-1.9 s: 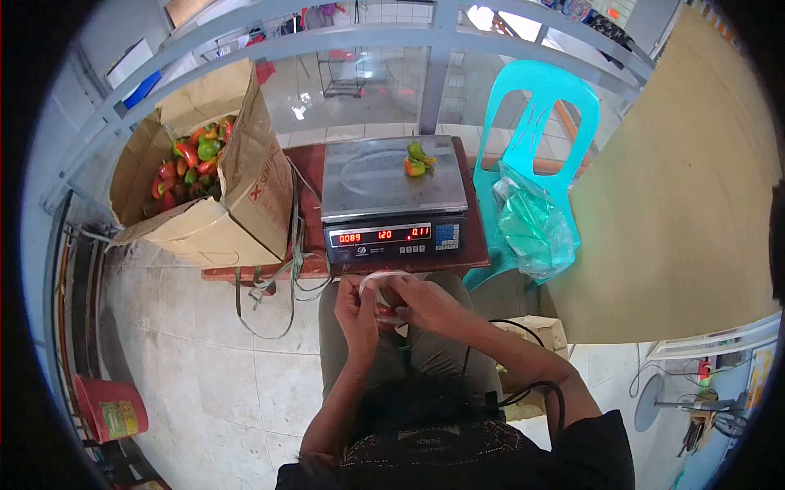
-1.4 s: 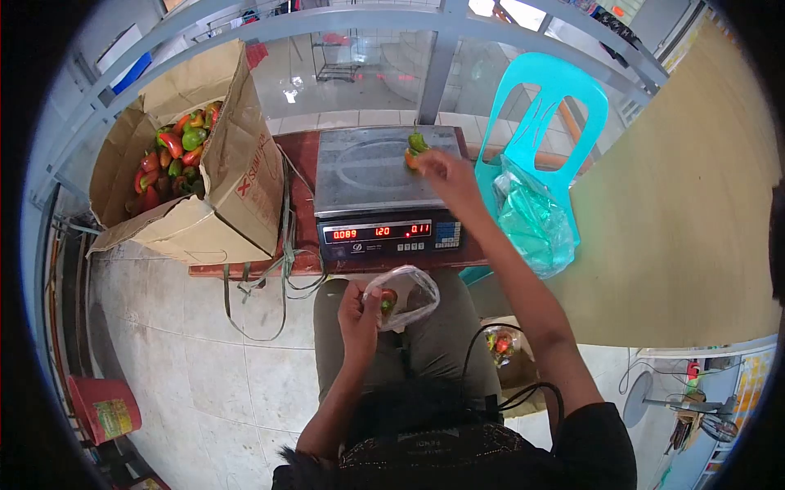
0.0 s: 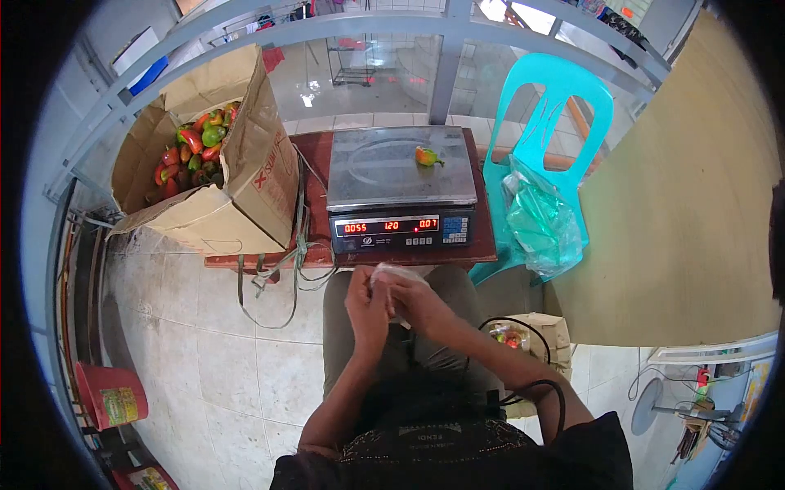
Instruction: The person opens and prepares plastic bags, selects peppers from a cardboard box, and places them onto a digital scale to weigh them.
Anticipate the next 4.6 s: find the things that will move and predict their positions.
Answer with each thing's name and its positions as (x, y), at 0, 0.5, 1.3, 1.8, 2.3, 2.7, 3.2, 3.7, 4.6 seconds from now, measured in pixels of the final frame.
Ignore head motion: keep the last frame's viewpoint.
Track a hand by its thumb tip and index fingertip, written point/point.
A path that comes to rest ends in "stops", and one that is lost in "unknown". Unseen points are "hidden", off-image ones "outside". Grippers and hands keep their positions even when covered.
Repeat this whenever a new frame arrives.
clear plastic bag: (395, 289) (370, 279) (392, 285) (378, 264) (418, 280) (392, 264) (419, 265) (420, 262) (425, 245)
orange-green pepper: (426, 157) (420, 157) (400, 283) hidden hidden hidden hidden hidden hidden
left hand: (382, 274)/(384, 282) (340, 268)/(343, 279) (380, 261)/(381, 272) (341, 256)/(336, 262) (362, 242)/(360, 264) (377, 243)/(364, 261) (432, 250)/(429, 240) (433, 216)/(422, 208) (376, 215)/(369, 148)
right hand: (388, 303)/(379, 285) (426, 168)/(417, 147) (400, 296)/(388, 265) (396, 279)/(400, 263) (397, 252)/(398, 234) (410, 251)/(404, 230) (428, 210)/(436, 190) (405, 269)/(394, 258) (428, 257)/(418, 248)

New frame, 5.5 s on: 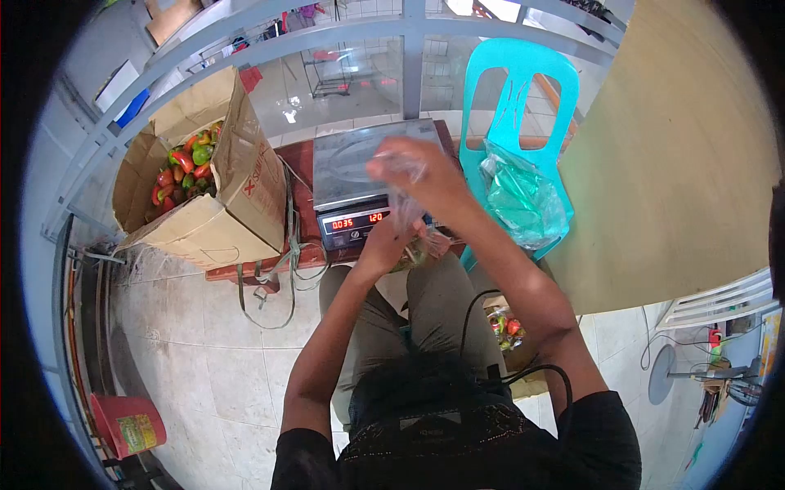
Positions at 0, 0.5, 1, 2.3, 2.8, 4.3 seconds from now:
clear plastic bag: (411, 220) (400, 261) (395, 272) (453, 291) (430, 252) (437, 294)
left hand: (418, 226)/(418, 228) (397, 243)/(398, 232) (389, 265)/(388, 258) (441, 252)/(435, 246) (393, 226)/(392, 232) (422, 273)/(419, 268)
right hand: (369, 168)/(377, 170) (399, 236)/(366, 203) (429, 266)/(433, 259) (442, 234)/(422, 233) (422, 279)/(411, 287) (430, 250)/(424, 248)

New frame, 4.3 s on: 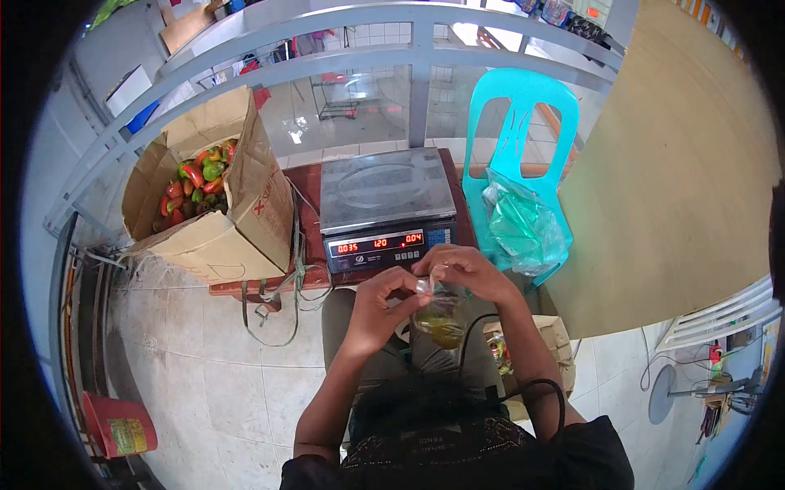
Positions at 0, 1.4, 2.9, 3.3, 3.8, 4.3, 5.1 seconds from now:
clear plastic bag: (439, 317) (404, 267) (423, 265) (424, 270) (425, 280) (430, 296) (448, 279)
left hand: (426, 298)/(423, 293) (393, 280)/(394, 284) (421, 264)/(419, 258) (419, 265)/(418, 260) (411, 266)/(411, 259) (421, 271)/(422, 266) (422, 244)/(423, 240)
right hand: (434, 276)/(428, 274) (406, 297)/(402, 304) (430, 265)/(434, 258) (429, 268)/(432, 260) (428, 263)/(425, 261) (430, 266)/(425, 260) (452, 260)/(446, 267)

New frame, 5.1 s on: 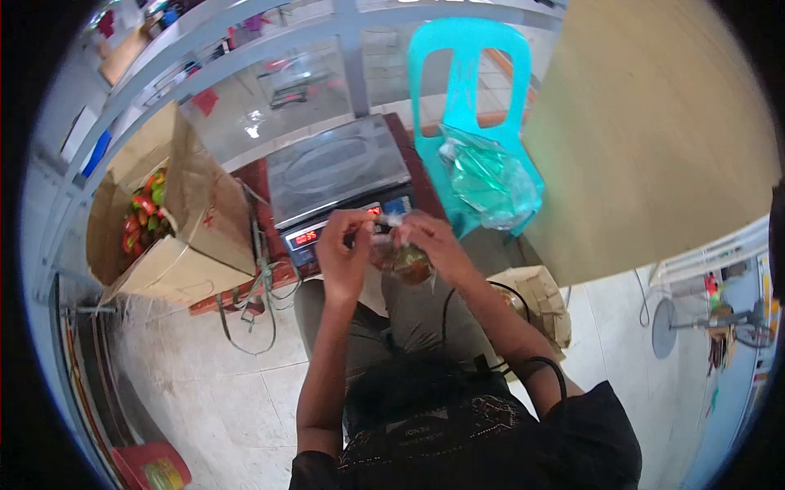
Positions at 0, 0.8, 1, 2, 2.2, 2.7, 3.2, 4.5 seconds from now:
clear plastic bag: hidden hidden hidden hidden hidden hidden (477, 164) (361, 236)
left hand: (367, 224)/(367, 220) (316, 283)/(315, 276) (328, 270)/(327, 264) (320, 284)/(320, 279) (323, 282)/(323, 276) (323, 281)/(322, 277) (324, 282)/(323, 277) (336, 224)/(389, 220)
right hand: (405, 234)/(401, 242) (522, 306)/(527, 307) (525, 310)/(520, 305) (472, 213)/(473, 205) (478, 203)/(478, 198) (474, 189)/(479, 185) (490, 139)/(496, 140) (382, 331)/(378, 314)

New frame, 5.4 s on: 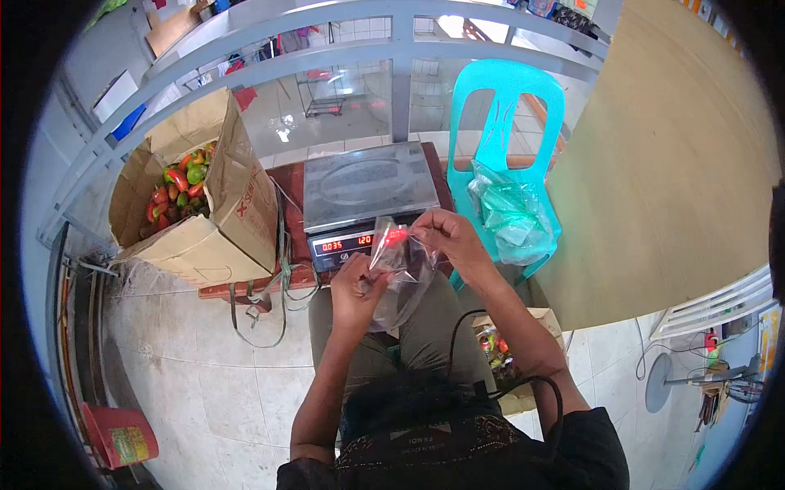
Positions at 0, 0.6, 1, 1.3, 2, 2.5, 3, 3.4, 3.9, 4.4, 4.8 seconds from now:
clear plastic bag: (400, 269) (400, 297) (400, 279) (405, 293) (414, 267) (416, 255) (405, 279) (407, 271) (407, 269) (413, 269) (404, 258)
left hand: (387, 275)/(379, 272) (387, 262)/(381, 224) (379, 261)/(376, 257) (385, 266)/(383, 262) (402, 265)/(392, 277) (408, 273)/(404, 276) (403, 260)/(391, 270) (399, 257)/(398, 264) (396, 250)/(397, 260) (397, 250)/(395, 265) (371, 247)/(376, 247)
right hand: (417, 230)/(417, 233) (399, 254)/(403, 255) (410, 244)/(418, 250) (397, 263)/(409, 259) (415, 219)/(418, 229) (424, 197)/(426, 203) (412, 255)/(421, 253) (408, 243)/(415, 251) (407, 232)/(412, 247) (412, 228)/(419, 245) (417, 221)/(428, 236)

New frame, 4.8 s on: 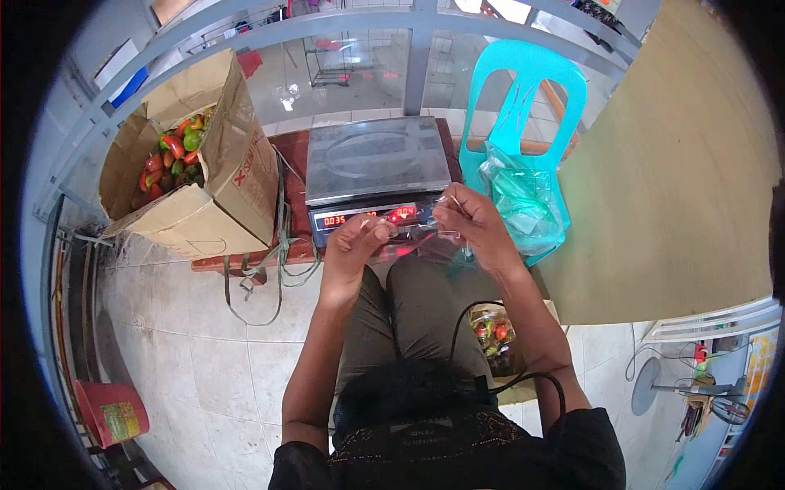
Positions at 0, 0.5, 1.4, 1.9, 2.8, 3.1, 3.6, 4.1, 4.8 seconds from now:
clear plastic bag: (420, 243) (412, 234) (408, 231) (409, 231) (407, 249) (399, 257) (395, 251) (398, 253) (403, 267)
left hand: (383, 228)/(388, 228) (364, 208)/(372, 219) (365, 209)/(372, 225) (372, 209)/(375, 221) (398, 223)/(394, 232) (391, 220)/(388, 237) (382, 225)/(386, 222) (395, 230)/(392, 230) (373, 227)/(383, 238)
right hand: (438, 203)/(448, 220) (443, 203)/(445, 218) (432, 208)/(440, 226) (431, 211)/(433, 222) (409, 225)/(408, 225) (404, 239)/(404, 232) (406, 231)/(410, 228) (412, 225)/(416, 221) (438, 198)/(436, 198)

